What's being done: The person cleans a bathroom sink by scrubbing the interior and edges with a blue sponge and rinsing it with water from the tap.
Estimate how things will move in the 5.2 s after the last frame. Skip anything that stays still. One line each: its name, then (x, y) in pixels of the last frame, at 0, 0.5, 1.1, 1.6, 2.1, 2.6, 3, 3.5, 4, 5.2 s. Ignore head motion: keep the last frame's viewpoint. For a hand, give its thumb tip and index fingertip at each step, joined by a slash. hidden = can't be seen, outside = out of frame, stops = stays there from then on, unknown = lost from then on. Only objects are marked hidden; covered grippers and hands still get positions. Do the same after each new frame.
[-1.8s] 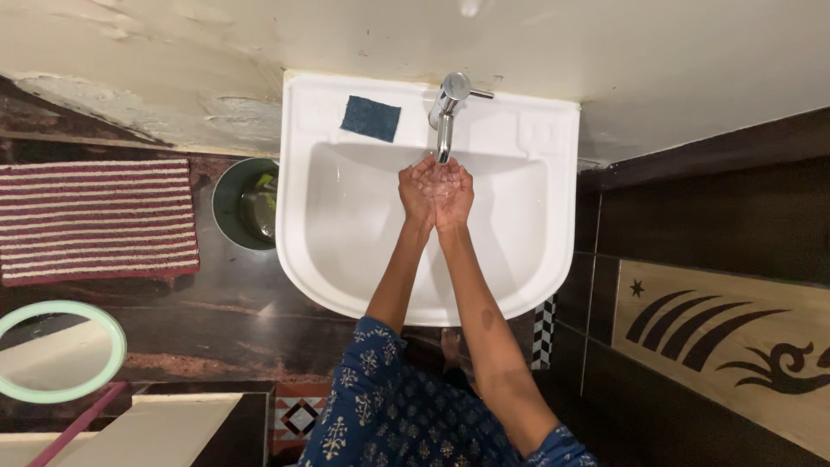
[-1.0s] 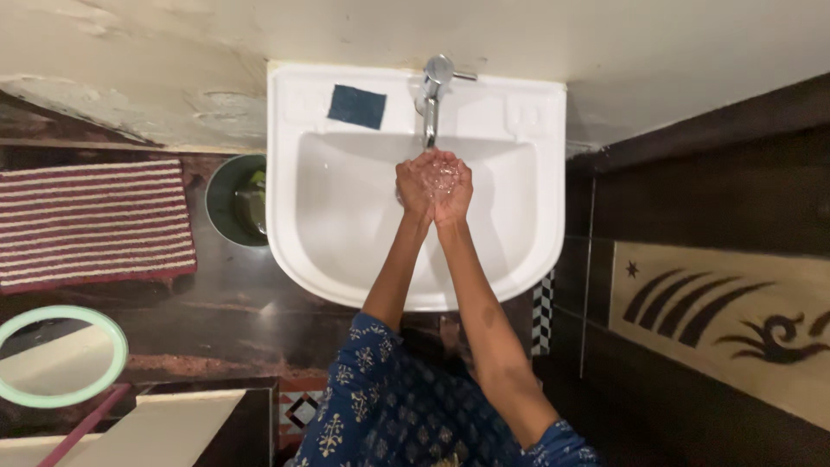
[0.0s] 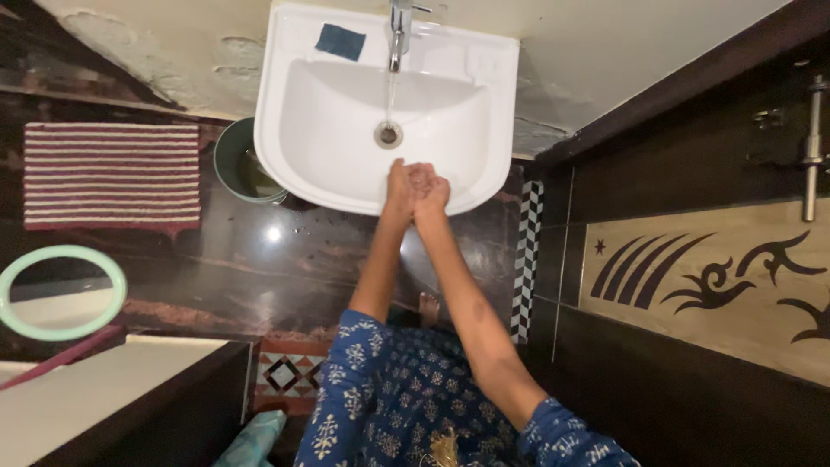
left hand: (399, 153)/(426, 159) (357, 127)/(384, 120) (367, 102)/(386, 95) (370, 104)/(388, 95) (371, 103)/(389, 96) (412, 96)/(433, 93) (473, 144)/(490, 155) (378, 138)/(399, 141) (364, 106)/(385, 98) (383, 98)/(395, 96)
right hand: (436, 167)/(426, 153) (415, 132)/(397, 121) (415, 106)/(407, 99) (414, 106)/(405, 99) (415, 106)/(405, 99) (452, 108)/(442, 99) (495, 170)/(490, 151) (419, 155)/(409, 139) (416, 109)/(403, 96) (423, 103)/(413, 94)

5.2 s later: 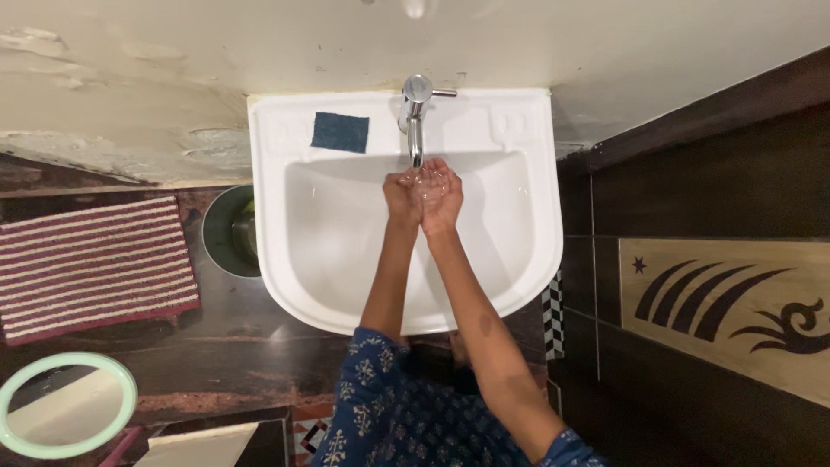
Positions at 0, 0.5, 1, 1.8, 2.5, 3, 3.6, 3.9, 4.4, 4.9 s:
left hand: (403, 168)/(417, 164) (394, 173)/(414, 165) (431, 195)/(452, 183) (461, 288)/(486, 271) (293, 288)/(322, 266) (368, 218)/(392, 199) (380, 194)/(401, 180) (381, 193)/(400, 180) (383, 194)/(401, 180) (395, 189)/(417, 177)
right hand: (452, 169)/(439, 160) (443, 169)/(431, 163) (486, 195)/(472, 189) (506, 284)/(488, 264) (355, 277)/(336, 261) (427, 209)/(408, 194) (432, 184)/(418, 180) (432, 185)/(415, 178) (434, 184)/(418, 177) (449, 183)/(433, 178)

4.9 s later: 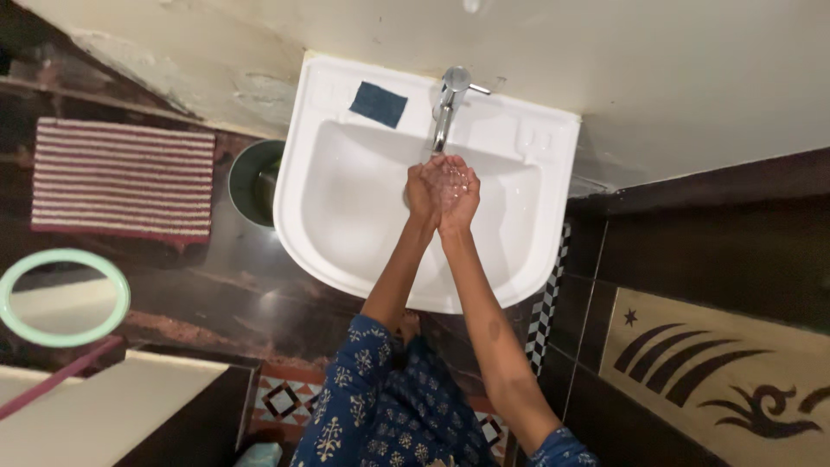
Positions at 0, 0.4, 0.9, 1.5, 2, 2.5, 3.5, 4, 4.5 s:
left hand: (419, 164)/(442, 159) (449, 206)/(476, 203) (448, 271)/(478, 272) (279, 240)/(310, 230) (388, 205)/(399, 195) (407, 184)/(412, 181) (449, 153)/(433, 155) (467, 123)/(472, 89) outside
right hand: (471, 170)/(457, 161) (503, 227)/(491, 211) (489, 299)/(484, 279) (330, 251)/(317, 234) (423, 214)/(411, 201) (423, 154)/(415, 143) (504, 95)/(507, 64) (501, 112)/(488, 95) outside

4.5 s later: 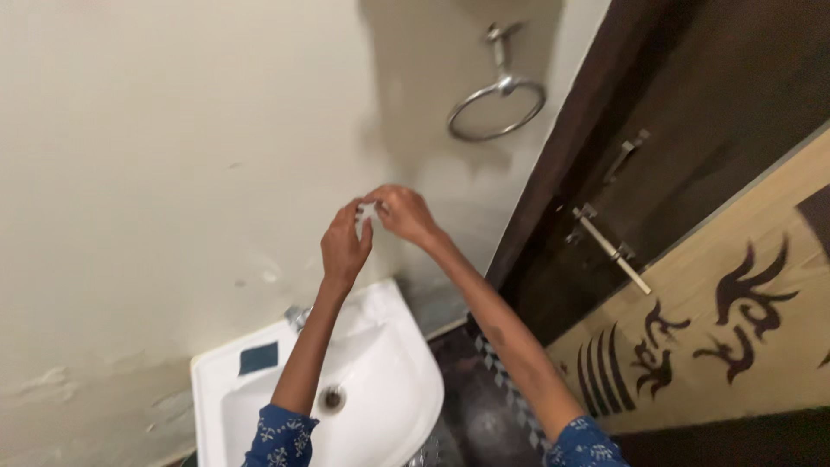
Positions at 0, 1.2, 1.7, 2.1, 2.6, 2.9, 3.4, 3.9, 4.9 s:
small dark foil sachet: hidden (504, 28) (358, 227) (335, 325) (341, 344) (341, 347) (320, 342) (282, 343) (283, 317)
left hand: (369, 220)/(360, 200) (500, 40)/(494, 31) (361, 243)/(363, 242) (336, 372)/(336, 366) (316, 396)/(320, 394) (317, 388)/(324, 387) (299, 398)/(310, 397) (273, 412)/(283, 407) (284, 383)/(295, 379)
right hand: (381, 206)/(367, 202) (520, 13)/(519, 4) (366, 236)/(367, 232) (332, 335)/(331, 336) (338, 358)/(335, 349) (334, 349)/(334, 358) (324, 346)/(323, 358) (288, 341)/(294, 336) (281, 324)/(281, 325)

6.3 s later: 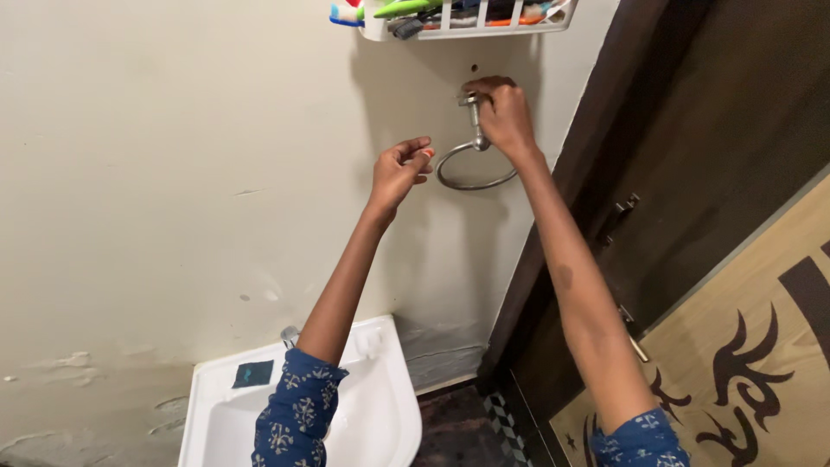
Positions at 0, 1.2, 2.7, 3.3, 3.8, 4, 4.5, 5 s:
blue scrub sponge: (253, 374) (253, 374) (297, 408) (377, 397) (390, 372) (401, 353) (361, 344) (370, 344)
chrome tap lever: (318, 348) (318, 348) (318, 348) (323, 339) (293, 345) stops
left hand: (425, 153)/(428, 141) (299, 301)/(304, 292) (265, 381)/(268, 375) (323, 360)/(329, 352) (292, 368)/(300, 361) (276, 392)/(284, 374) (236, 462)/(245, 434) (231, 465)/(238, 444)
right hand: (488, 98)/(467, 83) (326, 256)/(336, 262) (295, 404)/(296, 400) (376, 399)/(371, 389) (386, 373)/(386, 365) (395, 353)/(396, 340) (355, 357)/(350, 337) (371, 357)/(367, 338)

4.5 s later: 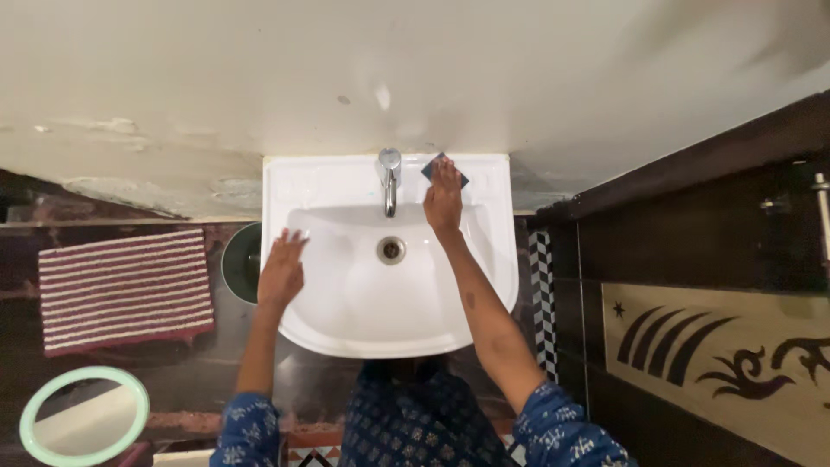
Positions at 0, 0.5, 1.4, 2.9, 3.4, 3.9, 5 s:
blue scrub sponge: (445, 171) (462, 179) (450, 186) hidden (469, 158) hidden (312, 185)
left hand: (295, 263)/(305, 238) (292, 267)/(300, 248) (296, 282)/(300, 265) (292, 279)/(302, 272) (291, 282)/(301, 276) (293, 288)/(306, 283) (288, 279)/(291, 263)
right hand: (437, 186)/(438, 161) (461, 196)/(463, 172) (450, 197)/(454, 176) (405, 196)/(407, 177) (463, 164)/(480, 144) (405, 209)/(401, 185) (327, 197)/(320, 179)

